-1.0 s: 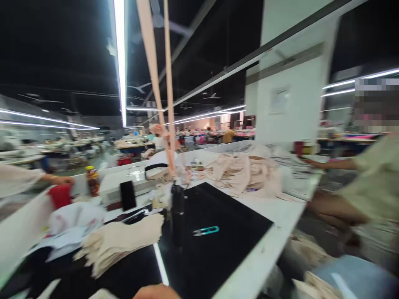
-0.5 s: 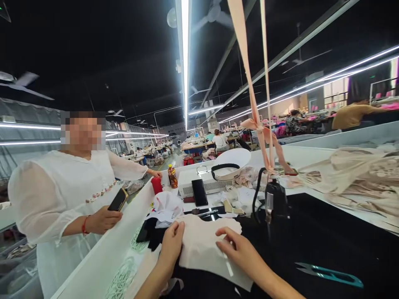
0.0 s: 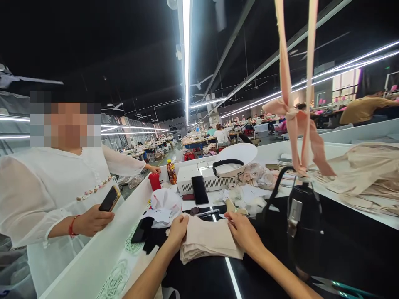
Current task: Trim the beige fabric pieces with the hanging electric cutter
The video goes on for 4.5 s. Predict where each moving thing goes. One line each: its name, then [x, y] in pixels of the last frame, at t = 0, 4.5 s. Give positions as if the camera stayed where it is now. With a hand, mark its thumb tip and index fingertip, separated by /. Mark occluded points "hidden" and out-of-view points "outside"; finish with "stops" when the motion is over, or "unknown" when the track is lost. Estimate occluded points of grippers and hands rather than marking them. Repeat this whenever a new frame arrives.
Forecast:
left hand: [194, 216]/[191, 216] outside
right hand: [231, 222]/[224, 219] [227, 287]/[234, 287]

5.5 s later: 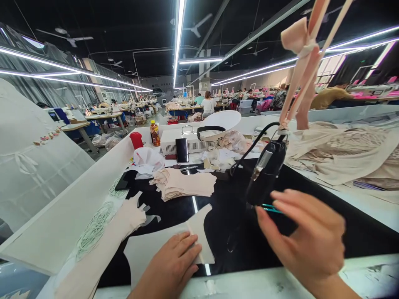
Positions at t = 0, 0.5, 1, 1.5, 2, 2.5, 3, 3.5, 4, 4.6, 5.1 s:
black electric cutter: [266, 173] [249, 170] [257, 203] [254, 204] [253, 201] [253, 200] [253, 202] [255, 199] [253, 200] [250, 202] [255, 209]
left hand: [192, 263]/[202, 248] [203, 265]/[210, 247] [208, 264]/[211, 245] [208, 263]/[211, 244] [221, 261]/[224, 251] [221, 270]/[225, 257] [219, 268]/[225, 256] [218, 267]/[224, 257] [217, 265]/[224, 256] [215, 266]/[223, 255] [216, 278]/[218, 263]
right hand: [256, 206]/[266, 198] [231, 172]/[242, 165] [242, 213]/[247, 189] [237, 213]/[244, 190] [237, 212]/[244, 191] [238, 214]/[245, 192] [237, 211]/[244, 192] [238, 209]/[245, 188] [231, 207]/[241, 189] [229, 208]/[238, 193] [230, 217]/[240, 197]

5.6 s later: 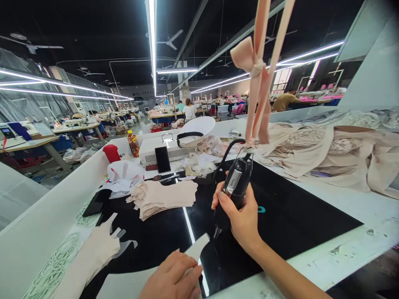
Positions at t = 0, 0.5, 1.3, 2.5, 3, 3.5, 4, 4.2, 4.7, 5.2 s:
black electric cutter: [233, 189] [226, 188] [225, 191] [223, 191] [228, 193] [230, 197] [233, 199] [233, 199] [232, 196] [232, 196]
left hand: [195, 281]/[202, 271] [199, 255]/[205, 242] [199, 253]/[206, 244] [201, 260]/[207, 247] [201, 260]/[208, 248] [201, 258]/[207, 256] [198, 262]/[206, 264] [201, 263]/[208, 266] [204, 264]/[211, 265] [203, 269]/[210, 268]
right hand: [216, 189]/[225, 189] [209, 190]/[218, 182] [209, 196]/[218, 193] [206, 192]/[214, 189] [210, 195]/[217, 192] [211, 200]/[220, 196] [214, 202]/[223, 198] [214, 202]/[223, 198] [213, 197]/[223, 195] [213, 198]/[221, 195]

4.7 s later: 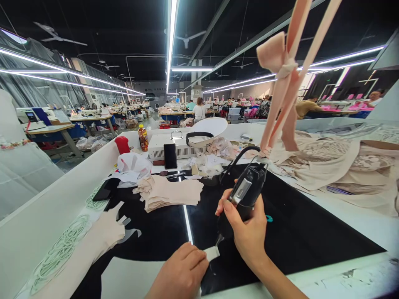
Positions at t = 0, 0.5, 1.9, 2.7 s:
black electric cutter: [241, 199] [241, 199] [234, 199] [234, 207]
left hand: [205, 263]/[211, 264] [203, 267]/[210, 267] [201, 270]/[206, 264] [196, 269]/[213, 270]
right hand: [221, 198]/[232, 197] [220, 199]/[229, 197] [215, 198]/[225, 197] [214, 207]/[223, 206]

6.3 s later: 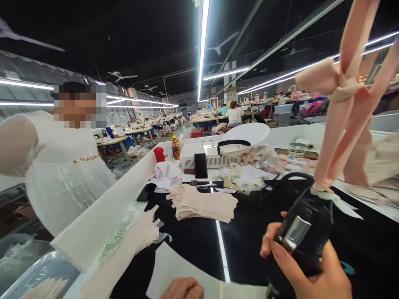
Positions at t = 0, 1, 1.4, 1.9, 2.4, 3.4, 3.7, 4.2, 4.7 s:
black electric cutter: hidden [326, 266] [316, 263] [319, 272] [316, 273] [283, 245] [282, 244] [271, 241] [273, 245]
left hand: [179, 245]/[188, 239] [221, 297]/outside [218, 298]/outside outside outside outside outside outside outside/[228, 297]

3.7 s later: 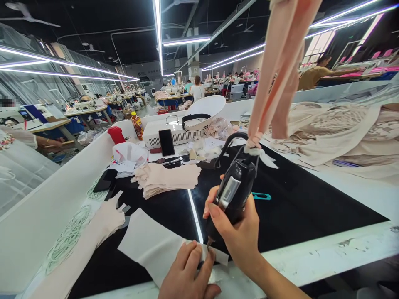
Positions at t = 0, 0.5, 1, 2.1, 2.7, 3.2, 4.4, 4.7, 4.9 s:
black electric cutter: [232, 196] [224, 196] [226, 199] [228, 203] [228, 196] [221, 195] [207, 194] [206, 193] [218, 191]
left hand: [219, 289]/[210, 251] [219, 286]/[211, 252] [193, 265]/[195, 248] [199, 275]/[196, 248] outside/[202, 253] outside/[203, 252] [212, 291]/[204, 253] [212, 290]/[203, 254] [195, 274]/[194, 246]
right hand: [206, 201]/[218, 197] [201, 198]/[212, 194] [201, 203]/[213, 196] [202, 207]/[215, 201] [203, 204]/[214, 197] [198, 200]/[208, 197] [185, 198]/[198, 193] [187, 197]/[197, 194] [196, 196]/[207, 188]

